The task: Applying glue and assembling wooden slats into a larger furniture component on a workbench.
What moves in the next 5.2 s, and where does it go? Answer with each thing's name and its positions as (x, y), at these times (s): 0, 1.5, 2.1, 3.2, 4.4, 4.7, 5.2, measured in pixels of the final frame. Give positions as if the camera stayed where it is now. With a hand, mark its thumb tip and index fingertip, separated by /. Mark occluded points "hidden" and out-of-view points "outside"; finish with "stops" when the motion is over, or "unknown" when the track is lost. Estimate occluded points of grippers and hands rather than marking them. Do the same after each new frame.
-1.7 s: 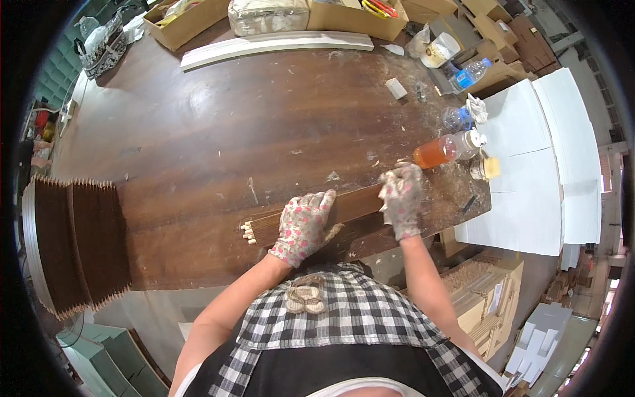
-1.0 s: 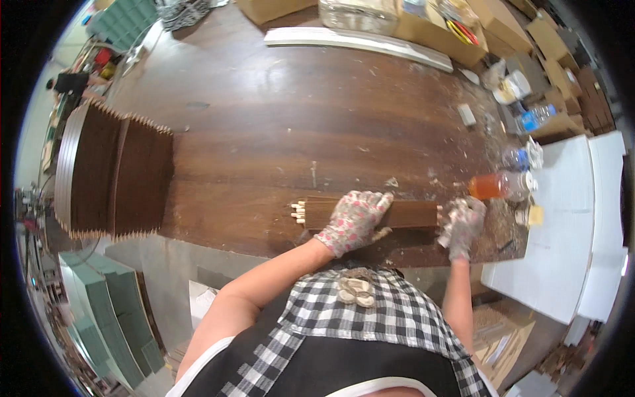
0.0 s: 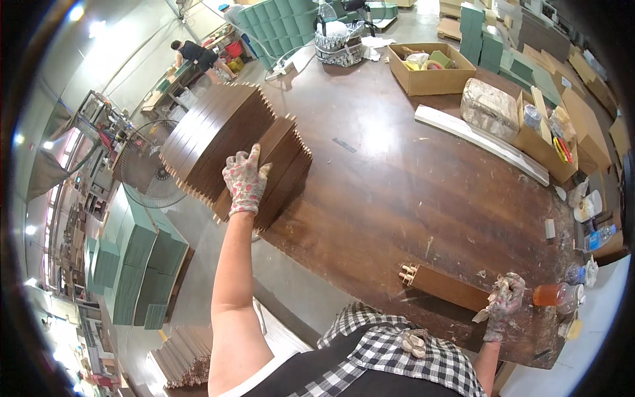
stained rag: (493, 301) (505, 320) (420, 290) (493, 316) (513, 353) (548, 348) (492, 346)
yellow sponge block: (574, 329) (574, 329) (574, 329) (574, 329) (574, 329) (574, 327) (513, 331)
left hand: (268, 166)/(257, 145) (416, 291)/(426, 262) (419, 294)/(430, 254) (414, 293)/(430, 258) (426, 283)/(438, 250) (448, 283)/(459, 261) (448, 301)/(467, 276)
right hand: (504, 285)/(504, 281) (514, 307)/(516, 306) (419, 286)/(423, 283) (498, 309)/(499, 311) (531, 336)/(529, 338) (568, 330)/(579, 332) (497, 338)/(513, 334)

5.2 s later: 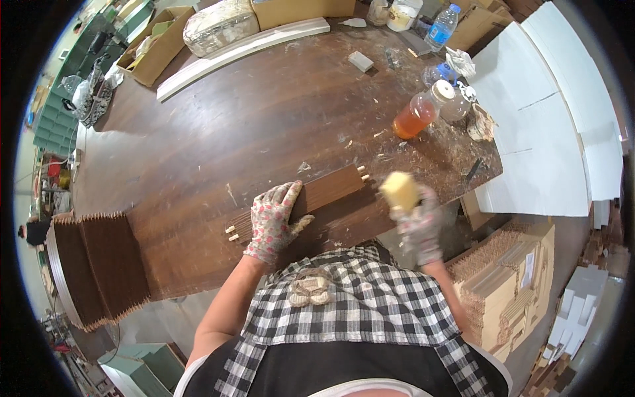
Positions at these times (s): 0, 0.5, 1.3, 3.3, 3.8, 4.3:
stained rag: (399, 213) (366, 227) (474, 185) (299, 198) (368, 188) (291, 214)
yellow sponge block: (399, 190) (366, 202) (491, 147) (495, 128) stops
left hand: (306, 215)/(297, 181) (312, 212)/(307, 178) (294, 221)/(283, 185) (290, 224)/(269, 187) (268, 238)/(232, 202) (274, 238)/(237, 201)
right hand: (397, 202)/(413, 185) (372, 212)/(385, 200) (487, 156)/(497, 147) (303, 194)/(306, 187) (366, 169)/(371, 166) (281, 215)/(282, 214)

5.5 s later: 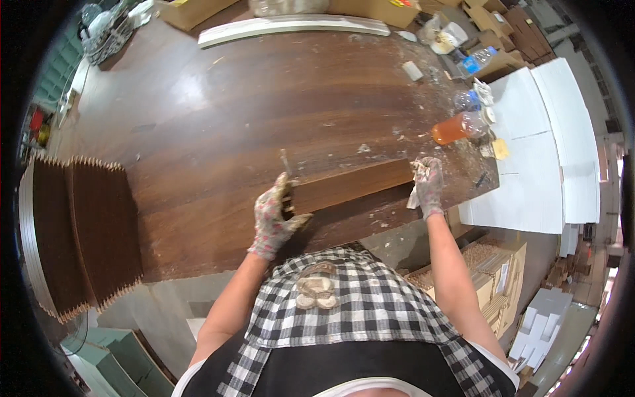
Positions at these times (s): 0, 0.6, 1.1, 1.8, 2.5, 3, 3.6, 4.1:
brown wooden slats with dowels: (349, 185) (342, 186) (341, 187) (339, 190) (336, 186) (338, 186) (341, 180) (335, 180)
stained rag: (417, 181) (401, 174) (397, 169) (402, 178) (416, 186) (396, 177) (396, 176) (396, 172)
left hand: (310, 214)/(286, 171) (369, 199)/(367, 160) (367, 199)/(366, 162) (365, 195)/(365, 159) (362, 191)/(362, 158) stops
right hand: (418, 167)/(420, 164) (397, 175)/(398, 169) (395, 167)/(395, 166) (403, 173)/(403, 171) (411, 179)/(411, 174) (388, 165)/(389, 160) (392, 169)/(394, 168) (391, 165)/(395, 165)

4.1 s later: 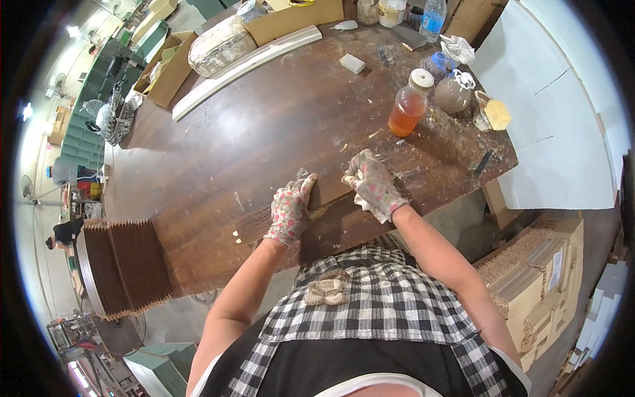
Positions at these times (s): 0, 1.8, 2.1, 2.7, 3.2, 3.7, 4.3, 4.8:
brown wooden slats with dowels: (296, 204) (311, 204) (311, 204) (311, 204) (311, 204) (299, 213) stops
stained rag: (355, 183) (426, 96) (448, 136) (448, 146) (430, 164) (355, 187) (352, 185) (348, 178)
bottle of amber liquid: (410, 104) (404, 107) (416, 115) (419, 115) (377, 110) stops
left hand: (324, 207)/(313, 175) (418, 133)/(401, 100) (395, 134)/(398, 98) (389, 127)/(401, 96) (391, 133)/(366, 99) (337, 212)/(324, 177) stops
right hand: (348, 178)/(353, 176) (435, 83)/(434, 77) (454, 115)/(450, 108) (467, 130)/(460, 121) (446, 137)/(434, 128) (354, 180)/(355, 175) (350, 176)/(354, 175) (347, 172)/(351, 168)

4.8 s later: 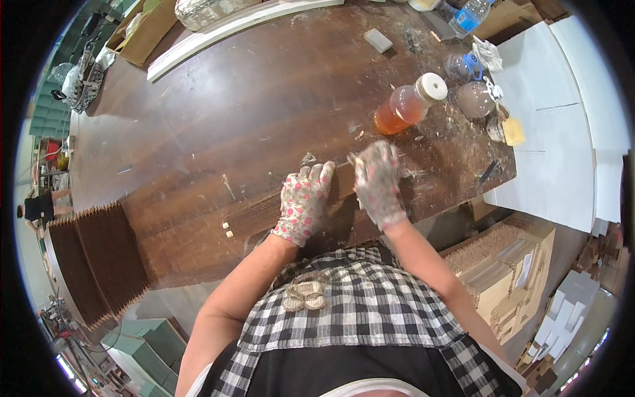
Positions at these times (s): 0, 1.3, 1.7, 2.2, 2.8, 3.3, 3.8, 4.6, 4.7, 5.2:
stained rag: (357, 169) (391, 206) (366, 176) (365, 181) (377, 193) (321, 193) (336, 197) (275, 212) (265, 222) (269, 218)
left hand: (334, 201)/(328, 163) (334, 197)/(326, 160) (331, 196)/(330, 160) (331, 198)/(328, 164) (328, 203)/(309, 152) (264, 227)/(247, 200) (264, 227)/(248, 198) (273, 226)/(239, 193) (277, 230)/(247, 192) (275, 227)/(241, 192)
right hand: (357, 161)/(361, 157) (388, 185)/(390, 188) (363, 157)/(366, 155) (368, 171)/(371, 174) (382, 175)/(385, 172) (319, 184)/(326, 180) (327, 183)/(326, 186) (274, 211)/(275, 207) (264, 221)/(263, 215) (270, 213)/(270, 211)

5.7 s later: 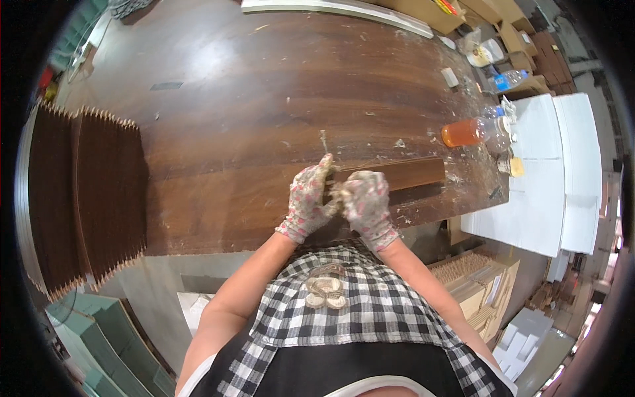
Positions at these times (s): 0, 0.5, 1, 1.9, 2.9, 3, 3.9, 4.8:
brown wooden slats with dowels: (389, 177) (380, 179) (385, 174) (376, 177) (380, 171) (381, 170) (371, 171) (374, 169)
stained rag: (343, 195) (417, 168) (430, 168) (407, 172) (438, 175) (440, 176) (422, 170) (411, 162)
left hand: (344, 200)/(330, 155) (354, 215)/(336, 154) (377, 190)/(375, 154) (386, 192)/(386, 158) (370, 186)/(376, 153) (370, 186)/(376, 153) (381, 181)/(387, 146) (386, 184)/(388, 150)
right hand: (343, 192)/(346, 187) (422, 162)/(419, 163) (433, 161)/(436, 160) (409, 166)/(411, 165) (440, 162)/(440, 163) (445, 161)/(447, 161) (424, 162)/(422, 148) (414, 145)/(410, 147)

